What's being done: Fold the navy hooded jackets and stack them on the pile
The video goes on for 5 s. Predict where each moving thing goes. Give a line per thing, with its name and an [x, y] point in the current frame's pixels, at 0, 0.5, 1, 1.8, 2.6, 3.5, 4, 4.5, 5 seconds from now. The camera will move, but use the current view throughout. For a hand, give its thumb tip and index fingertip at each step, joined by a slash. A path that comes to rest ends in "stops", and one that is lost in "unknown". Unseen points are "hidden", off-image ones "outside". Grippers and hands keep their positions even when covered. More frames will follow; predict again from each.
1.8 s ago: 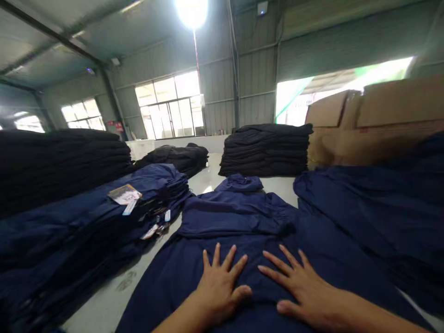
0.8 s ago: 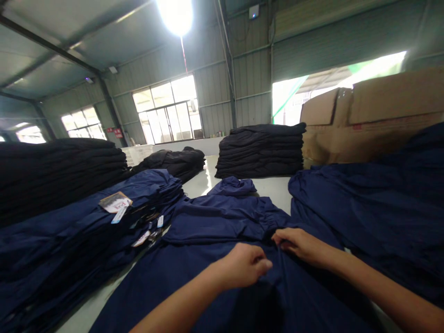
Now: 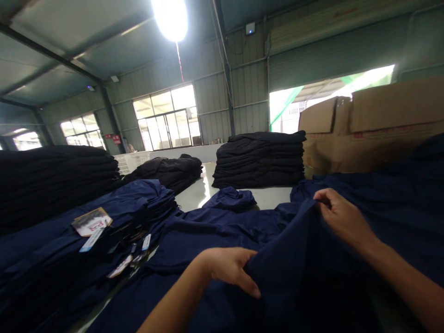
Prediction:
navy hooded jacket: [250, 264] [234, 262] [230, 261] [233, 259] [234, 271] [234, 271] [234, 271] [236, 274] [236, 260]
left hand: [259, 308]/[272, 283] [185, 223]/[187, 223] unknown
right hand: [314, 202]/[311, 201] [278, 243]/[269, 218] [292, 230]/[274, 225] [276, 227]/[265, 222] [270, 280]/[265, 252] [248, 250]/[248, 235] [264, 303]/[259, 272] [254, 218]/[258, 214] [257, 220]/[253, 213]

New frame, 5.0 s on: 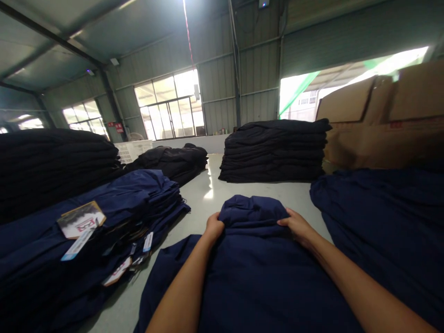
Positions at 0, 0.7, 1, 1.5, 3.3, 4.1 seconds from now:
navy hooded jacket: [253, 268] [252, 292] [256, 302] [255, 294] [248, 306] outside
left hand: [225, 225]/[225, 213] [240, 239]/[246, 234] [251, 272]/[253, 267] [224, 287]/[228, 271] [248, 314]/[237, 251] outside/[243, 307]
right hand: [279, 222]/[272, 212] [296, 266]/[273, 257] [301, 276]/[279, 274] [307, 284]/[281, 266] unknown

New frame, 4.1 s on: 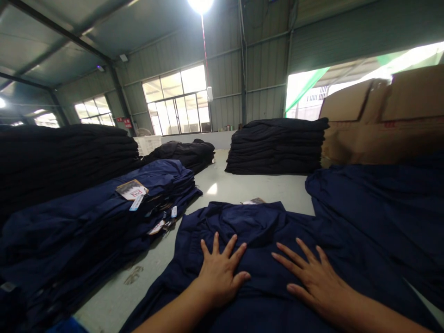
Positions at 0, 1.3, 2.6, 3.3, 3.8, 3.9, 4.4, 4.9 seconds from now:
navy hooded jacket: [253, 268] [251, 256] [258, 246] [255, 243] [254, 223] [254, 224] [259, 256] [245, 228]
left hand: [252, 275]/[246, 244] [244, 262]/[249, 241] [245, 241]/[257, 235] [251, 301]/[256, 269] [207, 246]/[217, 246] [203, 248]/[214, 251] [196, 228]/[201, 229] [202, 189]/[201, 192]
right hand: [285, 287]/[273, 257] [278, 258]/[267, 240] [277, 255]/[263, 237] [312, 301]/[282, 278] [304, 250]/[287, 239] [322, 259]/[298, 249] [342, 220]/[319, 224] [282, 183]/[276, 184]

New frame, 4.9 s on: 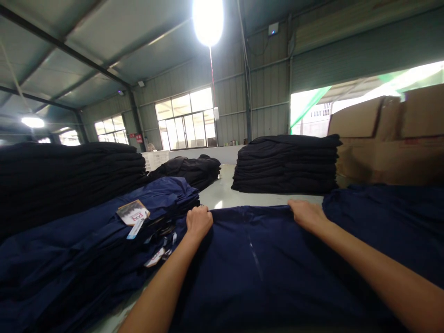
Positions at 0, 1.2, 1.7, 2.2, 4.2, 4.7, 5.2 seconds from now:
navy hooded jacket: [257, 264] [256, 278] [268, 257] [265, 305] [235, 261] [228, 258] [200, 198]
left hand: [207, 212]/[207, 216] [213, 227]/[213, 225] [211, 290]/[229, 248] outside [182, 267]/[189, 244] [184, 268]/[188, 252] [124, 216]/[133, 210]
right hand: [298, 209]/[290, 209] [291, 226]/[286, 224] [351, 252]/[332, 249] [354, 310]/[316, 293] [279, 258]/[271, 263] unknown

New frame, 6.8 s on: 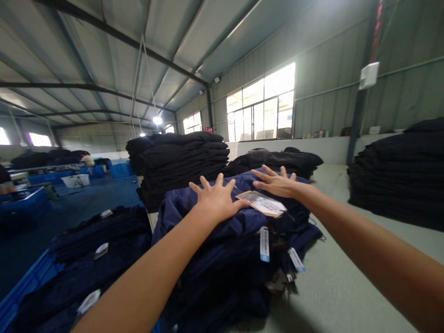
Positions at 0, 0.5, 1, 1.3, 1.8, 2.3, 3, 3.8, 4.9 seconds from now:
left hand: [246, 200]/[233, 184] [233, 222]/[228, 205] [227, 210]/[218, 200] [216, 215]/[203, 206] [240, 234]/[246, 224] [300, 270]/[309, 251] unknown
right hand: [255, 182]/[256, 171] [245, 203]/[242, 196] unknown

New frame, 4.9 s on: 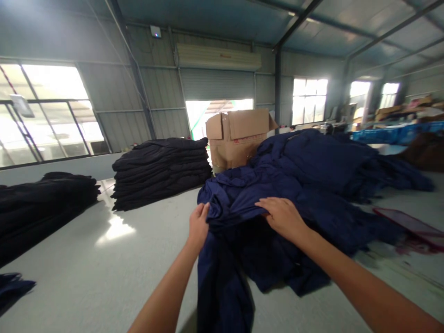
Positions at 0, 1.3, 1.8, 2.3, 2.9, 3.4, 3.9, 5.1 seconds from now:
navy hooded jacket: [239, 217] hidden outside outside outside outside [114, 322] outside

